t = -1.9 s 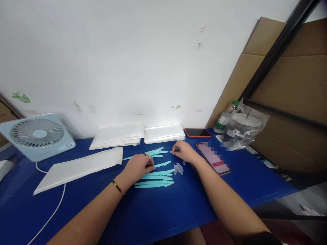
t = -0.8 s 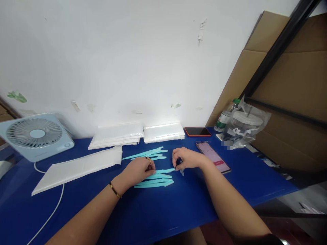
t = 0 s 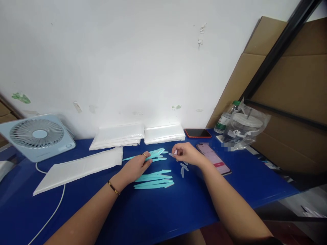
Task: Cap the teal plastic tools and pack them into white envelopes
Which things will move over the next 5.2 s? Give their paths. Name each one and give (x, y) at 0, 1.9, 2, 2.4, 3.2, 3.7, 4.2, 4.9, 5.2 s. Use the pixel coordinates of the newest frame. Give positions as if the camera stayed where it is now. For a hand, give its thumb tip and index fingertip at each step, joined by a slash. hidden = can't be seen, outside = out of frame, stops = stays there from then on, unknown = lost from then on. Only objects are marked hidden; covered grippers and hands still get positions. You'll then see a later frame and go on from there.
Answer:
teal plastic tool: (154, 174) (154, 174) (154, 174) (154, 174) (157, 174) (155, 170) (156, 167) hidden hidden
teal plastic tool: (154, 178) (154, 178) (154, 178) (154, 178) (154, 178) (154, 178) (154, 178) (156, 172) (154, 162)
clear plastic cap: hidden hidden hidden hidden (177, 152) (170, 161) (165, 166) hidden hidden
clear plastic cap: (182, 173) (182, 173) (182, 173) (182, 173) (182, 173) (182, 173) (182, 173) (178, 172) (173, 165)
left hand: (151, 159)/(149, 163) (153, 165)/(152, 150) (153, 164)/(153, 150) (153, 162)/(155, 151) (156, 174)/(154, 176) (155, 170)/(152, 172) (156, 167)/(153, 169) (156, 173)/(154, 175) (153, 166)/(152, 169)
right hand: (174, 157)/(173, 155) (167, 155)/(163, 141) (165, 156)/(160, 143) (168, 152)/(162, 143) (179, 152)/(179, 152) (172, 164)/(171, 163) (167, 168)/(166, 167) (181, 174)/(179, 171) (176, 166)/(176, 165)

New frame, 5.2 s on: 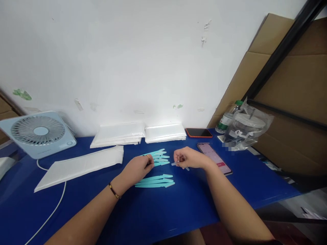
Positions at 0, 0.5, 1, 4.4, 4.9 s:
teal plastic tool: (155, 161) (154, 155) (155, 155) hidden hidden
clear plastic cap: (174, 164) (167, 153) (164, 153) hidden hidden
left hand: (154, 165)/(152, 168) (149, 159)/(148, 161) (150, 160)/(149, 162) unknown
right hand: (177, 165)/(177, 164) (171, 154)/(172, 159) (169, 156)/(167, 156) (186, 162)/(185, 160) (185, 163)/(184, 160)

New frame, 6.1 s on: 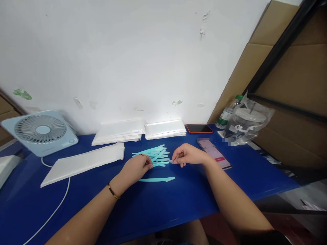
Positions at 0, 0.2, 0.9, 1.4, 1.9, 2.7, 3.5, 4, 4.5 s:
teal plastic tool: (156, 180) (156, 180) (157, 180) (155, 161) (154, 160) (151, 155) (149, 156) (150, 160) (151, 161)
clear plastic cap: hidden hidden (181, 152) (172, 157) (167, 156) (168, 141) (152, 116) (163, 147) (164, 155)
left hand: (152, 165)/(150, 168) (152, 165)/(151, 168) (158, 183)/(157, 179) (153, 163)/(153, 166) (152, 159)/(150, 167) (146, 155)/(142, 162) (145, 155)/(140, 162) (147, 159)/(145, 166) (148, 159)/(147, 165)
right hand: (174, 164)/(173, 163) (173, 164)/(172, 163) (184, 152)/(182, 151) (176, 158)/(174, 156) (170, 157)/(169, 157) (177, 147)/(173, 152) (167, 140)/(160, 144) (167, 146)/(167, 143) (162, 156)/(162, 153)

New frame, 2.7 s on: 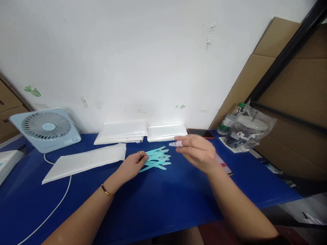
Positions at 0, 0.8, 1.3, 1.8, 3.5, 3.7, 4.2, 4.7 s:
bunch of teal plastic tools: (155, 159) (155, 159) (155, 159) (155, 159) (148, 159) (154, 157) (155, 165) (157, 165)
clear plastic cap: (172, 144) (162, 120) (166, 149) (166, 158) hidden hidden hidden hidden
left hand: (149, 157)/(144, 164) (147, 156)/(143, 163) (150, 160)/(147, 168) (150, 161)/(149, 167) (155, 157)/(157, 156) (158, 161)/(157, 158) (154, 165)/(155, 163) (151, 169)/(149, 167)
right hand: (181, 150)/(177, 155) (176, 143)/(169, 146) (171, 149)/(170, 145) (165, 159)/(164, 156) (140, 159)/(136, 156) (151, 149)/(144, 147) (159, 181)/(157, 166) (165, 164)/(163, 161)

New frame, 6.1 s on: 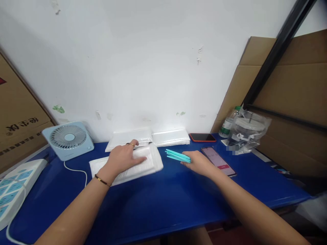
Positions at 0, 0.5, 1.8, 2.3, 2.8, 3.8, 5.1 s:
bunch of teal plastic tools: (179, 157) (187, 164) hidden hidden hidden hidden hidden
white padded envelope: (127, 165) (142, 177) (150, 174) (150, 176) (147, 176) (143, 177) (180, 132)
left hand: (142, 157)/(138, 145) (149, 189)/(157, 161) (167, 173)/(167, 163) (170, 189)/(166, 163) (166, 181)/(168, 170) (154, 182)/(163, 162) (138, 148)/(134, 137)
right hand: (183, 163)/(184, 162) (193, 169)/(193, 168) (174, 151)/(167, 147) (177, 166)/(181, 171) (175, 191)/(171, 170) (170, 180)/(160, 161) (191, 124)/(192, 127)

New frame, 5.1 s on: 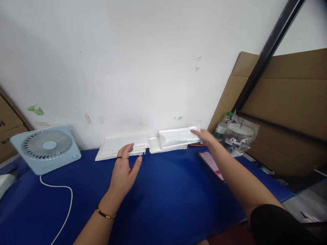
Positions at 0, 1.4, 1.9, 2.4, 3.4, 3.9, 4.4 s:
white padded envelope: (179, 137) (168, 138) stops
white padded envelope: (123, 144) (123, 144) (123, 144) (123, 144) (126, 142) (127, 143) (129, 135)

